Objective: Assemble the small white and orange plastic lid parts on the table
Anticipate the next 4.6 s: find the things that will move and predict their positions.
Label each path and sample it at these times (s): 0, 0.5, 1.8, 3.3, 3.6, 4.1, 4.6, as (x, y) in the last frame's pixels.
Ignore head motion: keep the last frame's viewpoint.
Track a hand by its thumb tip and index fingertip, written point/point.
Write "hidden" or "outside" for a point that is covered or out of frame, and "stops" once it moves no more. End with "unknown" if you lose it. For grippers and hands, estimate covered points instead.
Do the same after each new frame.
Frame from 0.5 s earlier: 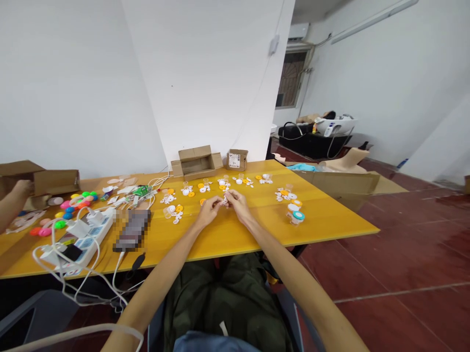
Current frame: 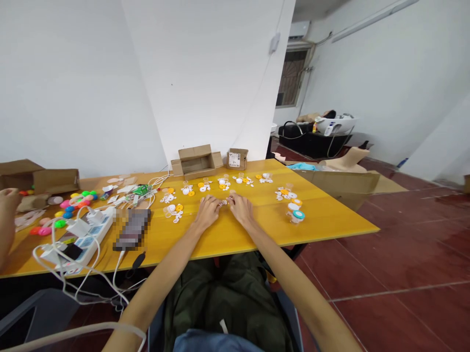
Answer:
orange plastic cap: hidden hidden (208, 203) (215, 206) (214, 205) (215, 204) (218, 197)
left hand: (219, 206)/(224, 207) (216, 207)/(223, 203) (208, 207)/(209, 200) (220, 211)/(220, 202) stops
right hand: (226, 200)/(226, 201) (226, 199)/(225, 203) (223, 203)/(220, 205) (218, 208)/(212, 209) (219, 207)/(212, 210) (220, 205)/(214, 208) (222, 201)/(214, 201)

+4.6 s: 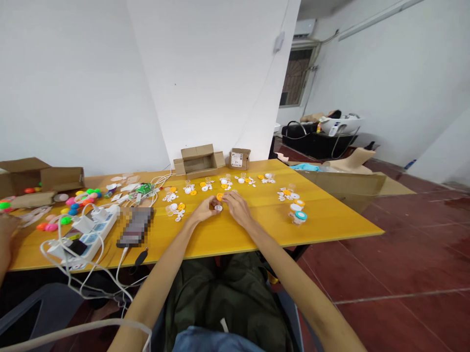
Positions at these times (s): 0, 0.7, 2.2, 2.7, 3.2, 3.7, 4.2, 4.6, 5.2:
orange plastic cap: (220, 197) (216, 196) (208, 199) (210, 203) hidden hidden hidden hidden hidden
left hand: (222, 212)/(220, 205) (219, 200)/(217, 194) (210, 203)/(209, 197) (211, 207)/(215, 201) (216, 211)/(217, 207) stops
right hand: (223, 200)/(216, 200) (221, 201)/(214, 200) (218, 207)/(217, 209) stops

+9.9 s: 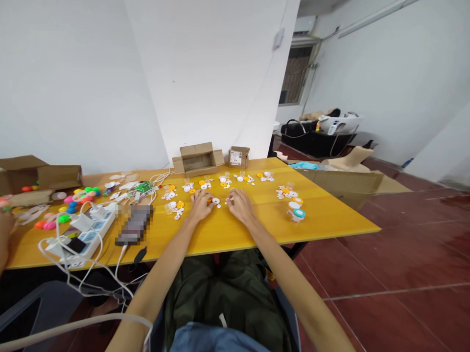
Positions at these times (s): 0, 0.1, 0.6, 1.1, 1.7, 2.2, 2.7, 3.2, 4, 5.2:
left hand: (215, 203)/(215, 202) (215, 204)/(216, 202) (213, 205)/(217, 202) (217, 204)/(220, 206) (218, 203)/(220, 206) (219, 202)/(220, 205) (209, 195)/(212, 198) stops
right hand: (229, 199)/(226, 201) (230, 199)/(227, 201) (229, 204)/(225, 203) (228, 204)/(223, 204) (221, 207)/(217, 205) (218, 206)/(217, 206) (220, 206)/(218, 205) (218, 207)/(217, 207) (219, 207)/(217, 206) (237, 194)/(231, 191)

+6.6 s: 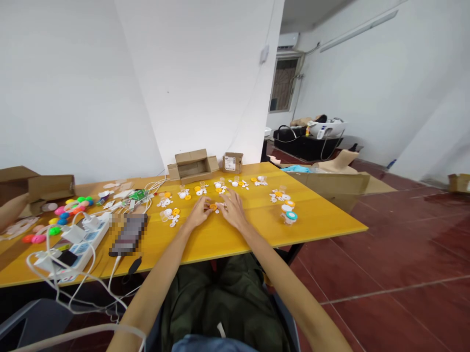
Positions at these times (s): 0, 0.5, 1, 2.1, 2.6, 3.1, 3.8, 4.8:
orange plastic cap: (212, 206) hidden hidden hidden hidden hidden hidden (247, 198)
left hand: (210, 211)/(211, 203) (199, 205)/(202, 196) (200, 206)/(204, 198) (203, 207)/(206, 201) (203, 206)/(207, 202) stops
right hand: (217, 204)/(216, 197) (205, 214)/(204, 208) (211, 206)/(212, 206) (239, 197)/(239, 196) (237, 196)/(240, 195) (236, 198)/(240, 192) (238, 194)/(242, 189) (249, 199)/(248, 205)

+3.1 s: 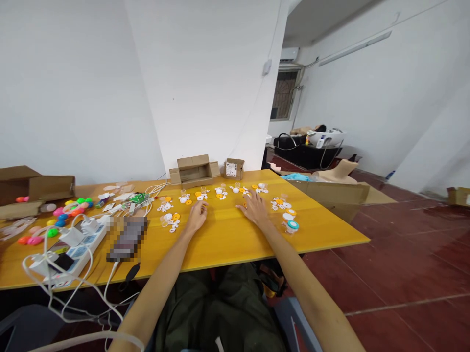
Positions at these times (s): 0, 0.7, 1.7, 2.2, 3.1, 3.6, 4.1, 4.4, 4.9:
orange and white assembled lid: (288, 216) (288, 216) (288, 216) (261, 215) (217, 212) (214, 210) stops
left hand: (204, 212)/(208, 207) (205, 211)/(208, 208) (206, 211)/(210, 210) (206, 212)/(211, 210) (217, 220)/(217, 213) (214, 217)/(215, 211) stops
right hand: (236, 205)/(241, 199) (239, 200)/(243, 196) (249, 206)/(249, 212) (271, 199)/(276, 202) (220, 215)/(220, 210) (208, 211)/(210, 212) (222, 194)/(227, 191) (230, 191)/(239, 188) (227, 191)/(234, 189)

